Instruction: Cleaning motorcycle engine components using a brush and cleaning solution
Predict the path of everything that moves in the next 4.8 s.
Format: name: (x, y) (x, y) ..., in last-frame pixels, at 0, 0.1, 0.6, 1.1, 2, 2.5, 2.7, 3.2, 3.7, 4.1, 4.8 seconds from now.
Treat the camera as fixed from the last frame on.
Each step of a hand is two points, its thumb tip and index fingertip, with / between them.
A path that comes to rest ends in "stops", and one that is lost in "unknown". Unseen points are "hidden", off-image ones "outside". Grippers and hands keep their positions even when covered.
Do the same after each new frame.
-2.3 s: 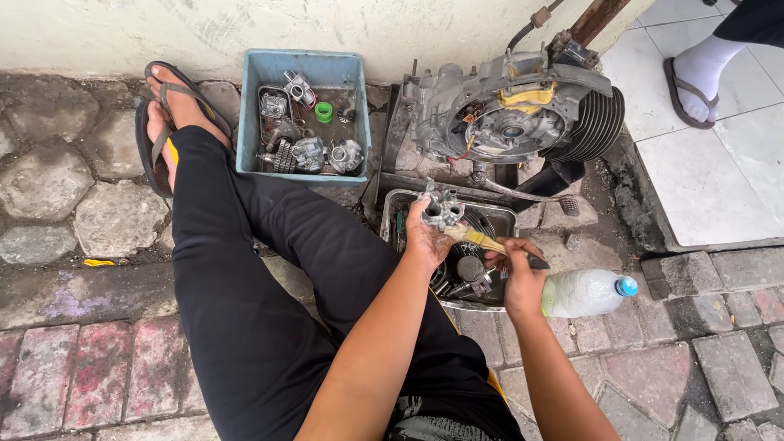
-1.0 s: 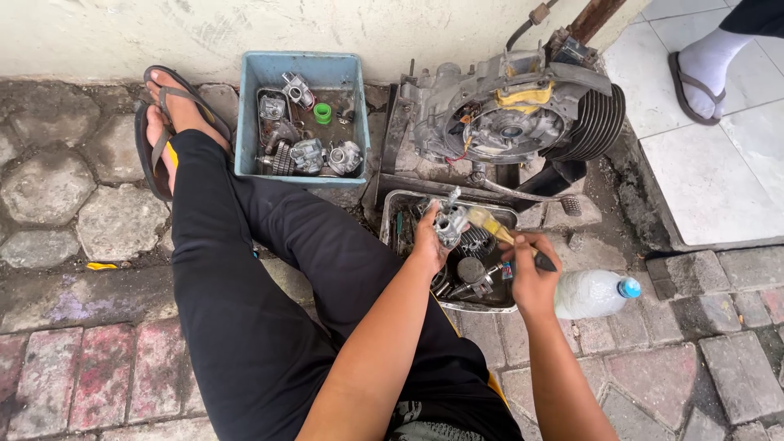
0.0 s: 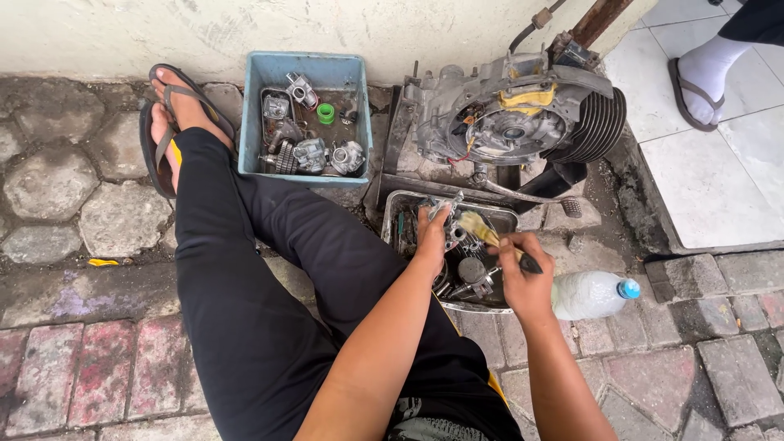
left hand: (447, 204)/(440, 211) (442, 204)/(435, 212) (444, 200)/(440, 210) (425, 198)/(442, 208) (423, 200)/(439, 210) (423, 198)/(431, 205) (423, 198)/(424, 212) (423, 207)/(409, 224) (416, 215)/(421, 226) stops

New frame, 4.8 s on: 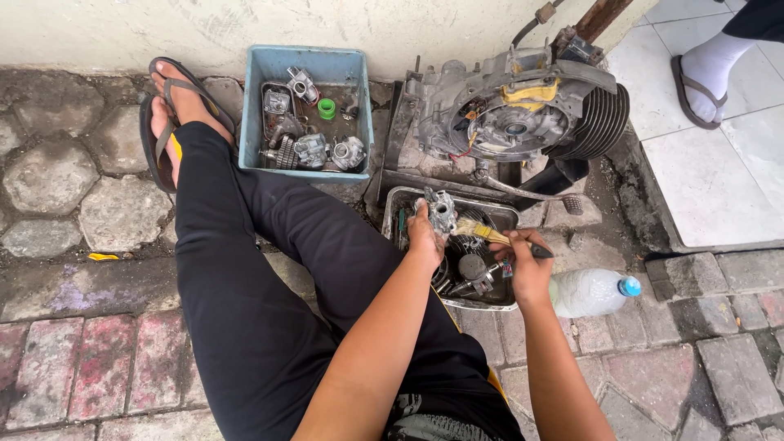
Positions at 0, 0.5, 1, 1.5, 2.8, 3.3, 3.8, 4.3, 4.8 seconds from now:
wooden paintbrush with black tip: (501, 239) (503, 236) (498, 234) (500, 235) (500, 240) (500, 236) (488, 249) (485, 242) (491, 251)
left hand: (419, 208)/(421, 220) (436, 194)/(418, 204) (434, 198)/(434, 209) (430, 201)/(429, 211) (432, 197)/(432, 206) (433, 197)/(436, 207) (427, 194)/(429, 204) (420, 193)/(422, 208) (422, 198)/(405, 217)
right hand: (510, 232)/(501, 233) (513, 231)/(502, 230) (513, 231)/(499, 229) (513, 231)/(501, 228) (503, 234)/(495, 235) (506, 234)/(496, 232) (492, 246)/(486, 249) (485, 246)/(477, 253) (495, 245)/(487, 249)

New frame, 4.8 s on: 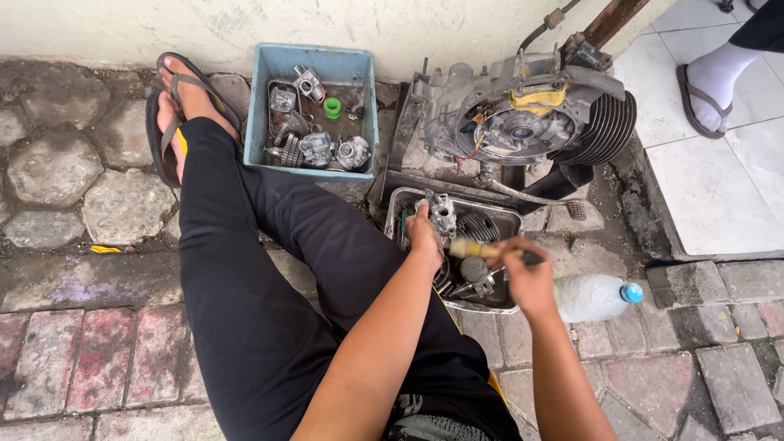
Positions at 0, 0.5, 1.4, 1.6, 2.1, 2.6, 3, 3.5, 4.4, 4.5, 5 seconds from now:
silver carburetor body: (441, 214) (449, 208) (465, 228) (465, 228) (468, 232) (465, 233) (468, 234) (468, 232) (451, 212) (450, 213) (457, 218)
wooden paintbrush with black tip: (494, 252) (493, 242) (542, 223) (544, 221) (503, 226) (530, 224) (522, 221) (535, 218) (522, 233) (507, 242) (504, 244)
left hand: (425, 199)/(407, 217) (458, 202)/(450, 206) (449, 198)/(467, 216) (436, 197)/(455, 208) (447, 197)/(445, 199) (452, 203)/(461, 204) (456, 202)/(457, 215) (457, 204)/(463, 218) (428, 188)/(452, 203) (422, 193)/(451, 201) (428, 212)/(435, 213)
right hand: (498, 246)/(490, 250) (494, 239)/(488, 240) (562, 217)/(561, 222) (540, 229)/(550, 219) (494, 225)/(500, 222) (537, 215)/(538, 226) (529, 208)/(529, 219) (541, 206)/(542, 212) (530, 231)/(527, 230) (505, 240)/(503, 239) (501, 242)/(500, 239)

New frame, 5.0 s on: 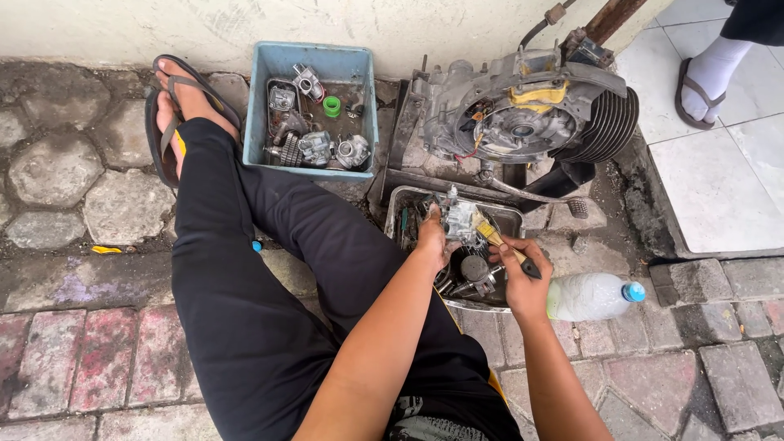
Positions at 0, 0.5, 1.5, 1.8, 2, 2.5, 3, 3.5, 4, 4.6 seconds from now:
silver carburetor body: (458, 218) (459, 224) (446, 216) (445, 218) (446, 220) (444, 211) (467, 219) (467, 218) (524, 215) (602, 84)
wooden paintbrush with black tip: (505, 245) (507, 246) (509, 244) (489, 258) (477, 267) (523, 245) (517, 241) (512, 243) (595, 248) (738, 118)
left hand: (429, 212)/(436, 213) (462, 204)/(464, 214) (439, 192)/(446, 204) (443, 185)/(442, 212) (438, 189)/(440, 215) (465, 205)/(432, 206) (490, 241)/(458, 200) (484, 244)/(459, 207) (560, 234)/(514, 196) (647, 134)/(604, 46)
right hand: (501, 244)/(501, 240) (508, 245)/(505, 241) (511, 245)/(507, 241) (487, 260)/(484, 260) (476, 269)/(476, 268) (527, 245)/(523, 242) (517, 240)/(513, 239) (514, 241)/(509, 238) (595, 250)/(595, 251) (747, 109)/(746, 113)

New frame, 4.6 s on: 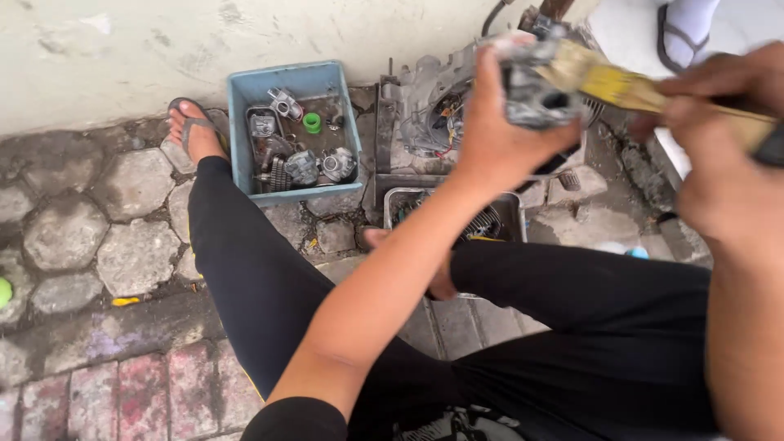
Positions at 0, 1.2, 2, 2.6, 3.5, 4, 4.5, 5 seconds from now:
silver carburetor body: (537, 83) (430, 122) (512, 68) (507, 72) (501, 77) (436, 139) (437, 143) (422, 148)
wooden paintbrush with black tip: (668, 100) (525, 133) (627, 50) outside (668, 26) (522, 143) (515, 214) (502, 205)
left hand: (589, 126)/(531, 46) (458, 161)/(429, 96) (522, 123)/(508, 40) (517, 117)/(507, 42) (535, 44)/(521, 62) (442, 109)/(443, 126) (441, 107)/(444, 133) (429, 118)/(432, 141)
right hand: (674, 91)/(674, 94) (493, 132)/(510, 127) (623, 32)/(638, 55) outside (698, 27)/(696, 23) (547, 156)/(536, 149) (542, 229)/(536, 222) (540, 218)/(519, 202)

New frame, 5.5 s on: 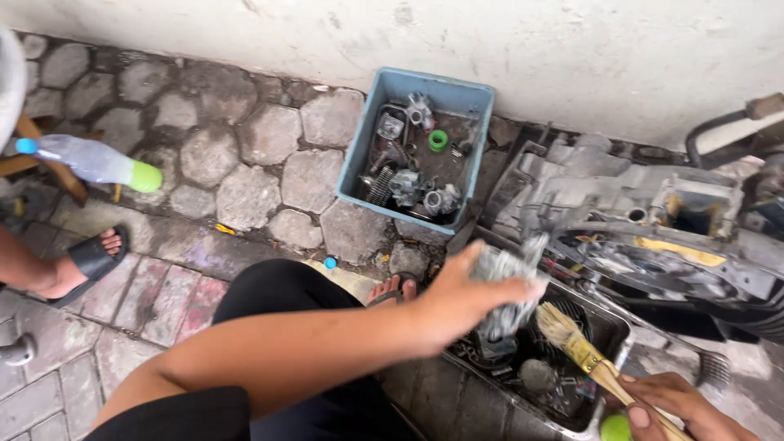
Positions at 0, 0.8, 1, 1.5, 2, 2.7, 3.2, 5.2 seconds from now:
silver carburetor body: (508, 287) (445, 133) (454, 155) (446, 158) (439, 160) stops
wooden paintbrush with black tip: (603, 371) (453, 215) (406, 196) (441, 125) (423, 129) (622, 35) outside (744, 440)
metal connecting rod: hidden hidden hidden hidden hidden outside (766, 214) (616, 333)
left hand: (541, 293)/(487, 245) (444, 152)/(437, 130) (438, 161)/(449, 150) (406, 130)/(409, 118) (360, 129)/(363, 117) (482, 67)/(527, 42) (772, 273)/(763, 294) (589, 377)/(667, 335)
right hand: (634, 400)/(625, 384) (446, 230)/(441, 226) (401, 209)/(397, 204) (413, 141)/(424, 138) (398, 159)/(409, 140) (566, 53)/(625, 59) outside outside

